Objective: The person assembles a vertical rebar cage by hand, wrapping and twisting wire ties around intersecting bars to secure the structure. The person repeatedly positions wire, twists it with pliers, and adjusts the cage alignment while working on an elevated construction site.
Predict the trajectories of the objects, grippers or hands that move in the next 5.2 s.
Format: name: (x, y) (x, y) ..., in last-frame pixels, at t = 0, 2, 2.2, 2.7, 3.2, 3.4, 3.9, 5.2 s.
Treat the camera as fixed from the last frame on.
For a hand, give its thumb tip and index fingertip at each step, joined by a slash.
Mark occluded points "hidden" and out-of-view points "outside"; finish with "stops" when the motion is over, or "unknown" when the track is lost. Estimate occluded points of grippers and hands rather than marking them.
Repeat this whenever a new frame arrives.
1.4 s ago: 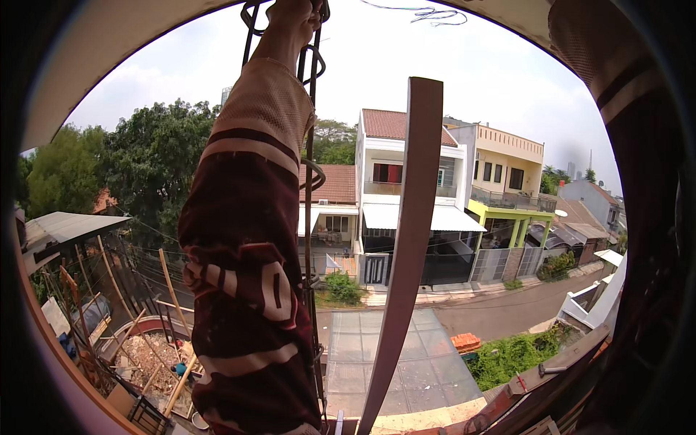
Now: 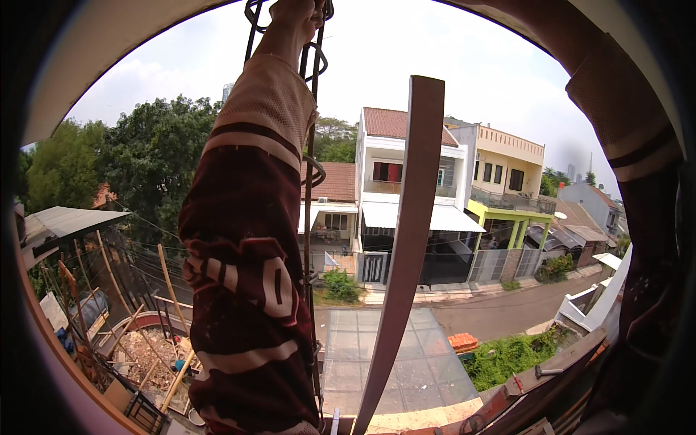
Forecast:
steel tying pliers: hidden hidden hidden (409, 317) (455, 398) (459, 415) (490, 416) (528, 377)
thin tie wire: hidden (435, 68) (444, 154) (414, 400) (417, 434) outside outside hidden
left hand: outside outside/(292, 3) outside/(258, 7) (333, 416)/(343, 350) (433, 434)/(427, 423) outside outside outside
right hand: outside (505, 3)/(507, 26) unknown

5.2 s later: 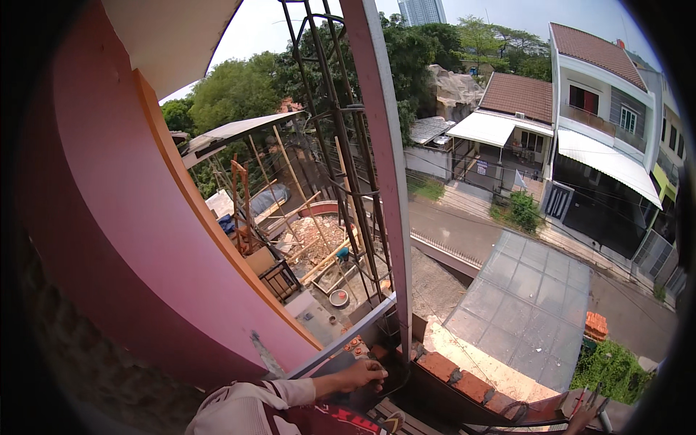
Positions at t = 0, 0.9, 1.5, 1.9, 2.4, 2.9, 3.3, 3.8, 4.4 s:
thin tie wire: hidden (404, 345) (435, 279) (392, 322) (408, 329) (393, 331) (316, 234) (292, 67) (306, 46)
rectangular rebar stirrup: (321, 33) (321, 33) (321, 33) (321, 33) hidden hidden hidden (325, 35) (346, 34)
left hand: (388, 373)/(385, 375) (395, 343)/(398, 343) (398, 373)/(403, 337) (377, 302)/(390, 297) (388, 306)/(397, 307) (377, 299)/(389, 301) (314, 234)/(327, 242) (291, 66)/(300, 78) (304, 44)/(318, 47)
right hand: (577, 392)/(585, 389) (438, 346)/(421, 343) (420, 315)/(414, 310) (409, 329)/(404, 327) (421, 340)/(417, 338) (399, 345)/(392, 348) (380, 306)/(384, 280) (311, 42)/(340, 25) (320, 22)/(354, 23)

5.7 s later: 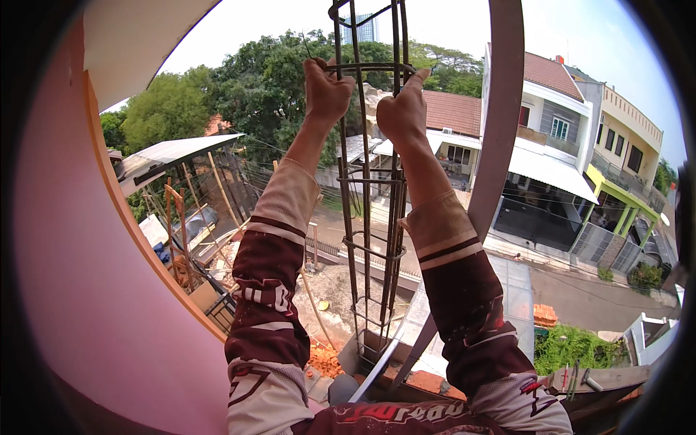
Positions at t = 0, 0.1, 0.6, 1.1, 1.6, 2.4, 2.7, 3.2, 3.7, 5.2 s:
thin tie wire: (310, 54) (314, 50) (309, 53) (310, 55) (313, 73) (320, 48) (323, 53) (325, 54) (328, 55) (426, 50)
left hand: (350, 76)/(330, 65) (349, 74)/(329, 65) (346, 76)/(326, 67) (345, 77)/(326, 68) (347, 79)/(327, 74) (346, 76)/(335, 56) (346, 79)/(340, 65) (348, 77)/(341, 61) (345, 74)/(342, 61) (330, 55)/(338, 60)
right hand: (391, 103)/(429, 76) (394, 102)/(432, 74) (397, 99)/(430, 69) (354, 129)/(369, 108) (337, 145)/(372, 112) (341, 142)/(350, 120) (343, 142)/(370, 108) (343, 140)/(367, 106) (342, 137)/(360, 108) (387, 86)/(422, 83)

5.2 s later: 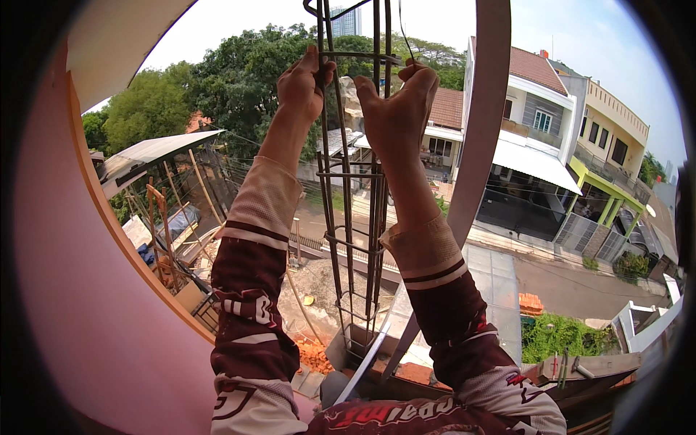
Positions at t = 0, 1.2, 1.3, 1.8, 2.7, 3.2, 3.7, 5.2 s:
thin tie wire: (407, 41) hidden hidden (422, 39) (450, 160) (451, 210) (400, 157) (429, 143)
rectangular rebar stirrup: (360, 58) hidden hidden hidden hidden (352, 76) (353, 92) (353, 92)
left hand: (309, 48)/(317, 53) (326, 48)/(326, 45) (321, 47)/(321, 44) (334, 48)/(333, 45) (329, 57)/(330, 58) (324, 73)/(325, 75) (331, 137)/(324, 136) (327, 161)/(332, 157)
right hand: (366, 78)/(402, 74) (383, 66)/(402, 50) (377, 65)/(399, 48) (390, 42)/(413, 51) (394, 177)/(406, 188) (391, 186)/(388, 201) (355, 195)/(347, 193) (362, 179)/(399, 169)

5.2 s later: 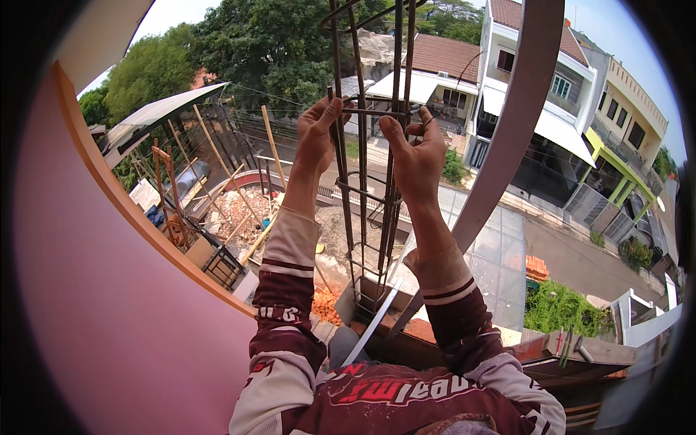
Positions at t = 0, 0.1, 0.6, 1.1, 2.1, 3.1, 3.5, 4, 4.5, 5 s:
thin tie wire: (457, 85) (458, 81) (441, 74) (438, 72) (416, 80) (421, 76) (424, 69) (424, 63) (440, 63) (357, 169)
left hand: (339, 99)/(344, 95) (338, 91)/(344, 85) (341, 95)/(345, 95) (333, 97)/(347, 87) (346, 106)/(348, 94) (351, 101)/(352, 89) (364, 102)/(355, 93) (364, 118)/(352, 108) (348, 110)/(345, 111) (350, 114)/(343, 106)
right hand: (380, 120)/(421, 111) (382, 117)/(424, 107) (378, 115)/(417, 103) (379, 115)/(421, 106) (377, 140)/(401, 125) (391, 101)/(405, 95) (398, 105)/(413, 96) (405, 103)/(413, 96) (424, 129)/(423, 105) (389, 209)/(379, 192)

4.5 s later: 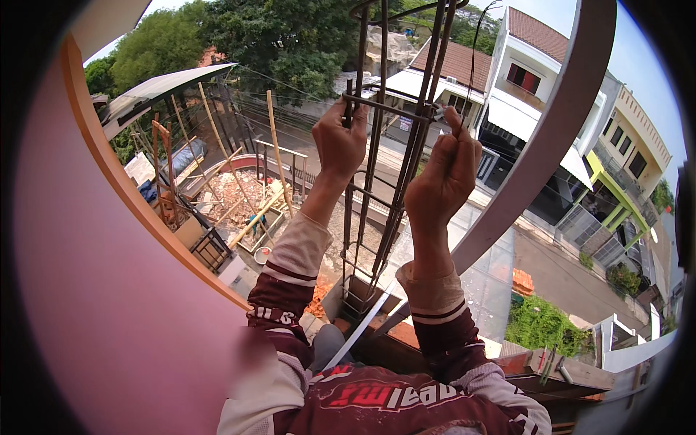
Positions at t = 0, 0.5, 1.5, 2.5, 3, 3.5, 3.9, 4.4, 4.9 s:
thin tie wire: (472, 71) (367, 169) (366, 117) (343, 117) (343, 113) (345, 103) (343, 104) (342, 94) (333, 97)
left hand: (363, 105)/(360, 105) (366, 110)/(359, 101) (340, 89)/(351, 80) (341, 94)/(342, 85) (343, 108)/(346, 90) (341, 108)/(341, 85) (337, 102)/(342, 83) (331, 96)/(342, 90) (328, 93)/(335, 85)
right hand: (446, 136)/(447, 111) (398, 215)/(389, 196) (381, 145)/(379, 125) (340, 138)/(342, 118) (331, 139)/(331, 126) (354, 103)/(344, 100) (354, 117)/(356, 116) (341, 90)/(333, 105) (340, 99)/(333, 104)

